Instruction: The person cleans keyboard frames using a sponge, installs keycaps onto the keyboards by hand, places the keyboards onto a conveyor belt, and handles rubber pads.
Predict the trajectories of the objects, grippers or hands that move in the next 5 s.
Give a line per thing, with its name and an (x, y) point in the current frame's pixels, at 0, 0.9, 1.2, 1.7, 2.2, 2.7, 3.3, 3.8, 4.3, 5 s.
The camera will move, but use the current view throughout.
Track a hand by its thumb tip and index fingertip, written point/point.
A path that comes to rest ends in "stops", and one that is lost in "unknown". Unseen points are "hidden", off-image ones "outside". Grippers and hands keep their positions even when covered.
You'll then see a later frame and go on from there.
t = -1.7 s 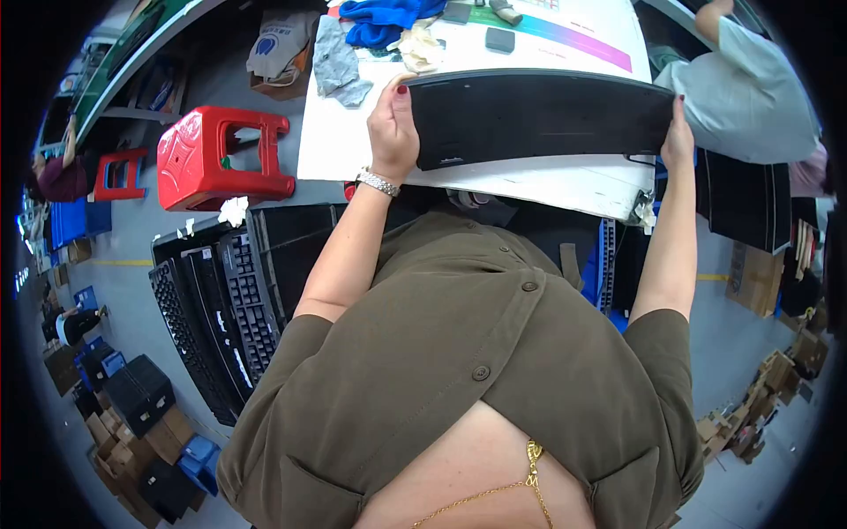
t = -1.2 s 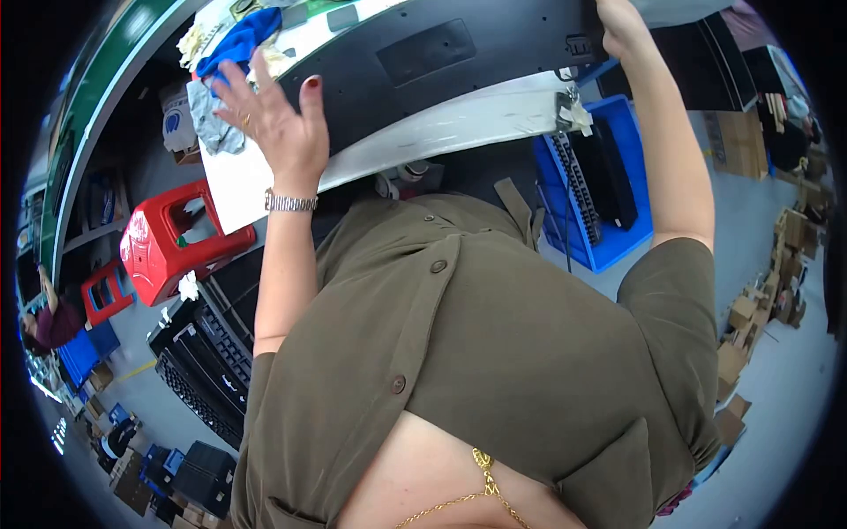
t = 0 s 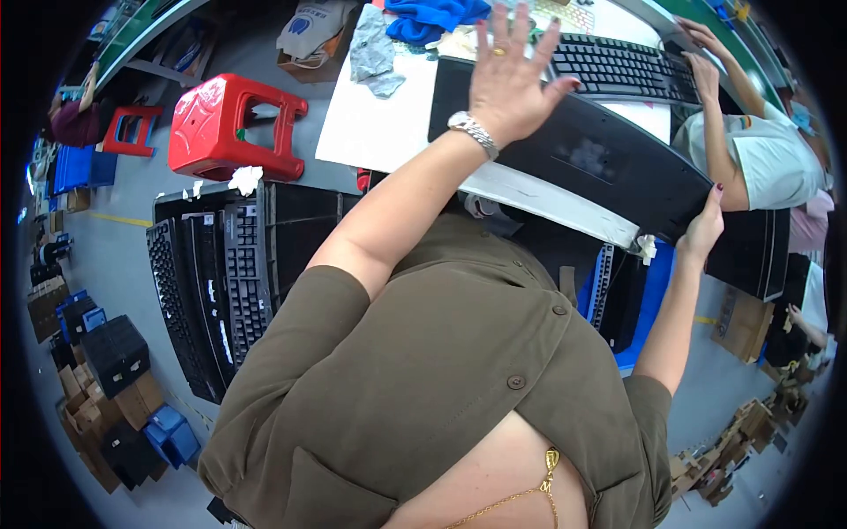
left hand: (570, 80)/(555, 24) (487, 115)/(427, 67) (475, 97)/(427, 69) (486, 85)/(433, 54) (485, 81)/(424, 42) (493, 132)/(431, 75) (474, 108)/(439, 78) (437, 94)/(430, 83) (430, 96)/(426, 85) (422, 102)/(428, 82)
right hand: (716, 186)/(692, 181) (702, 190)/(678, 183) (699, 192)/(676, 186) (702, 195)/(679, 189) (704, 199)/(680, 193) (704, 193)/(680, 191) (699, 194)/(678, 196) (717, 197)/(696, 182) (717, 191)/(696, 176) (703, 163)/(686, 161)

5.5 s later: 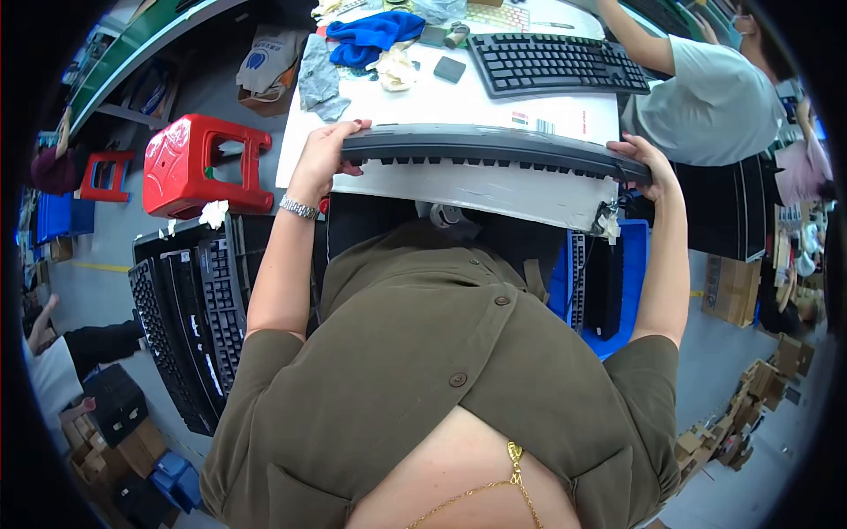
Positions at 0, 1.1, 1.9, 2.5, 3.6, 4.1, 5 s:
black wired keyboard: (500, 148) (479, 125) (479, 122) (474, 121) (479, 124) (471, 117) (475, 118)
square gray-green sponge: (450, 69) (450, 69) (450, 69) (450, 69) (450, 69) (450, 69) (560, 94)
left hand: (355, 121)/(369, 126) (367, 92)/(374, 76) (368, 88)/(376, 75) (362, 93)/(373, 76) (355, 89)/(375, 80) (347, 82)/(375, 72) (366, 92)/(374, 73)
right hand: (630, 135)/(611, 145) (561, 117)/(553, 110) (537, 113)/(538, 88) (528, 54)/(507, 72) (808, 385)/(784, 396) unknown

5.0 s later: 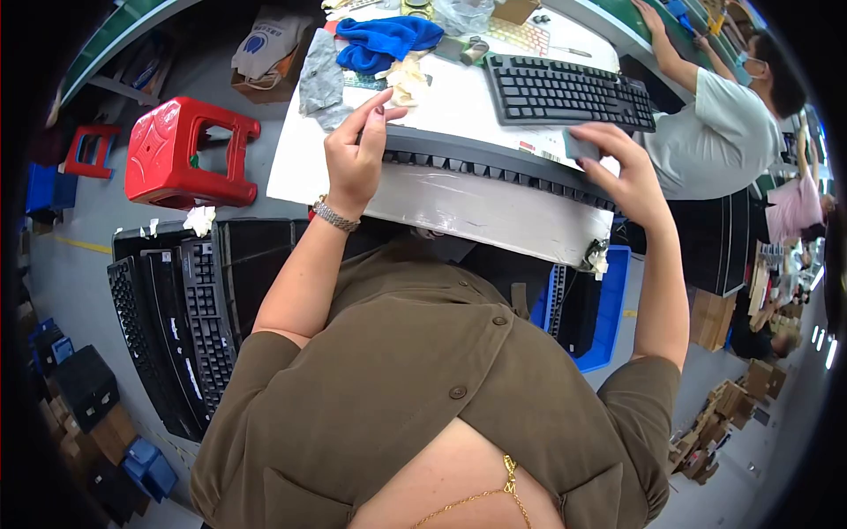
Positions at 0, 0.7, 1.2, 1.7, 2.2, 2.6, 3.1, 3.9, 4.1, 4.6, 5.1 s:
black wired keyboard: (492, 159) (485, 153) (482, 151) (481, 151) (482, 155) (487, 157) (523, 169) (494, 187) (492, 189) stops
square gray-green sponge: (581, 144) (538, 140) (548, 144) (563, 151) (544, 146) (539, 122) (502, 115) (439, 109) stops
left hand: (380, 115)/(391, 93) (378, 111)/(392, 92) (377, 108)/(392, 89) (376, 110)/(390, 90) (377, 113)/(391, 93) (377, 113)/(393, 94) (377, 109)/(396, 93) (371, 145)/(391, 121) (369, 156)/(389, 130) (367, 178)/(387, 151) (366, 179)/(386, 152)
right hand: (581, 164)/(568, 132) (558, 165)/(537, 141) (554, 159)/(531, 137) (564, 165)/(542, 143) (557, 166)/(536, 146) (546, 135)/(539, 118) (447, 98)/(462, 83) (573, 156)/(576, 156) (569, 166)/(573, 164) (539, 221)/(543, 200) (496, 217)/(510, 186)

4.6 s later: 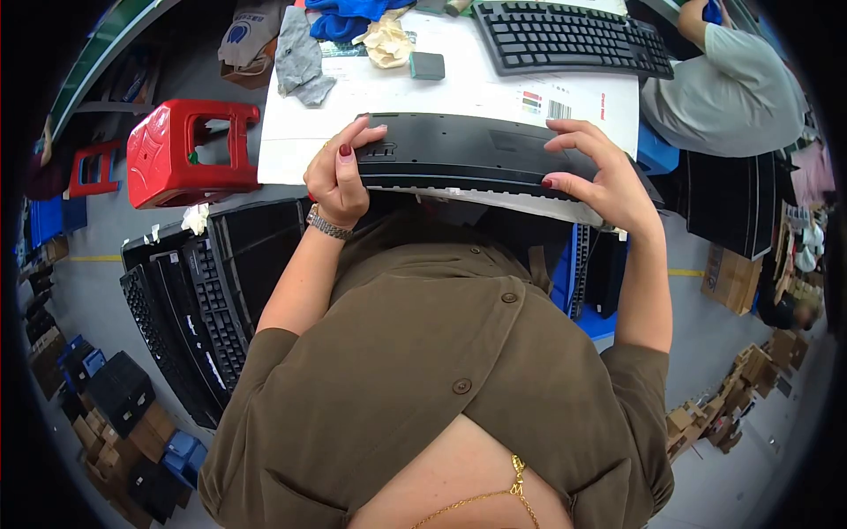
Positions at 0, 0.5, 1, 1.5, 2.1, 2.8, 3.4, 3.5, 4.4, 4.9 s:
black wired keyboard: (483, 152) (487, 153) (482, 151) (475, 149) (406, 124) (406, 122) (381, 133) (380, 135) (364, 124) (367, 131)
square gray-green sponge: (426, 65) (426, 65) (426, 65) (426, 65) (426, 65) (424, 63) (431, 100) (427, 101) (396, 95) (421, 101)
left hand: (345, 151)/(364, 119) (345, 152)/(363, 120) (351, 151)/(370, 120) (345, 139)/(366, 109) (255, 110)/(273, 94) (371, 138)/(374, 107) (367, 147)/(368, 122) stops
right hand: (548, 179)/(552, 156) (496, 178)/(511, 141) (562, 186)/(566, 143) (550, 173)/(558, 136) (457, 142)/(460, 109) (426, 75)/(431, 53) (435, 119)/(415, 86) (431, 124)/(414, 97) (414, 115)/(394, 98) (431, 122)/(411, 104)

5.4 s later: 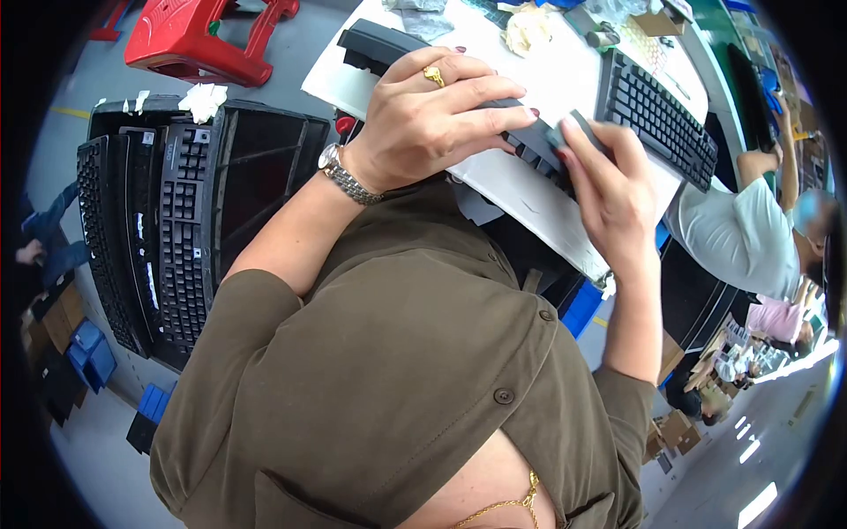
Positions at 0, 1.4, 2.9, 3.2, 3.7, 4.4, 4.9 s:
black wired keyboard: (513, 127) (518, 132) (534, 138) (538, 135) (538, 164) (549, 163) (554, 137)
square gray-green sponge: (574, 132) (599, 160) (564, 103) (580, 72) stops
worn rounded gray cleaning pad: (601, 37) (601, 37) (601, 37) (603, 38) (644, 92) (581, 180) (591, 153)
left hand: (507, 135)/(526, 119) (511, 135)/(530, 121) (510, 135)/(536, 62) (508, 138)/(543, 70) (492, 156)/(519, 113) (510, 148)/(546, 94) (525, 136)/(568, 53)
right hand: (565, 154)/(562, 126) (576, 167)/(578, 142) (574, 117)/(566, 89) (601, 41)/(605, 24) (641, 105)/(642, 85) (582, 198)/(598, 184) (599, 174)/(609, 156)

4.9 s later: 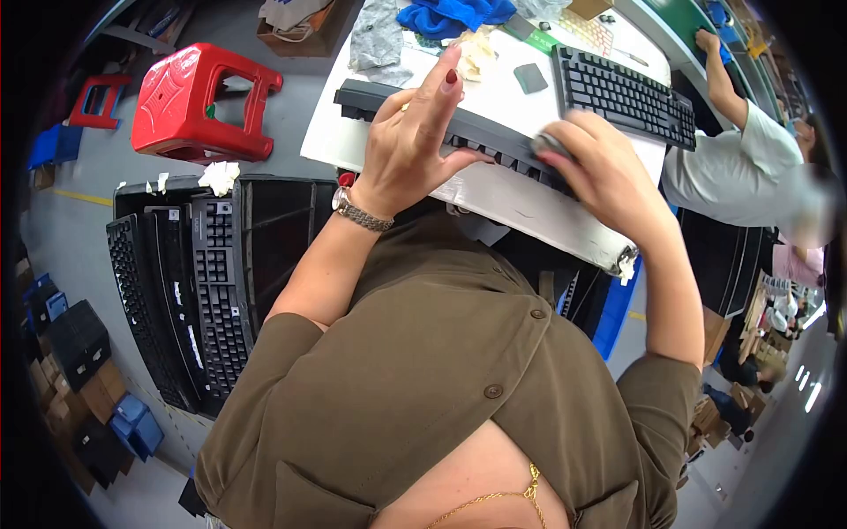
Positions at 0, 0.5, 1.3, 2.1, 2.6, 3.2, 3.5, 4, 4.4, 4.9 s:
black wired keyboard: (496, 140) (492, 133) (482, 128) (469, 121) (490, 127) (562, 166) (554, 159) (557, 162) (554, 160) (537, 143)
worn rounded gray cleaning pad: (549, 145) (468, 100) (476, 104) (543, 135) (577, 155) (573, 113) (570, 92) hidden hidden hidden
left hand: (483, 149)/(469, 71) (484, 144)/(468, 57) (481, 146)/(451, 51) (477, 129)/(416, 23) (475, 138)/(402, 26) (467, 128)/(410, 24) (478, 136)/(424, 20) (481, 138)/(431, 23) (479, 128)/(441, 11) (384, 97)/(317, 42)
right hand: (551, 159)/(555, 141) (487, 114)/(495, 100) (482, 117)/(486, 100) (453, 101)/(462, 83) (575, 164)/(580, 148) (443, 100)/(456, 86) (577, 92)/(605, 61) (646, 246)/(651, 225) (675, 236)/(688, 222) (645, 220)/(649, 203)

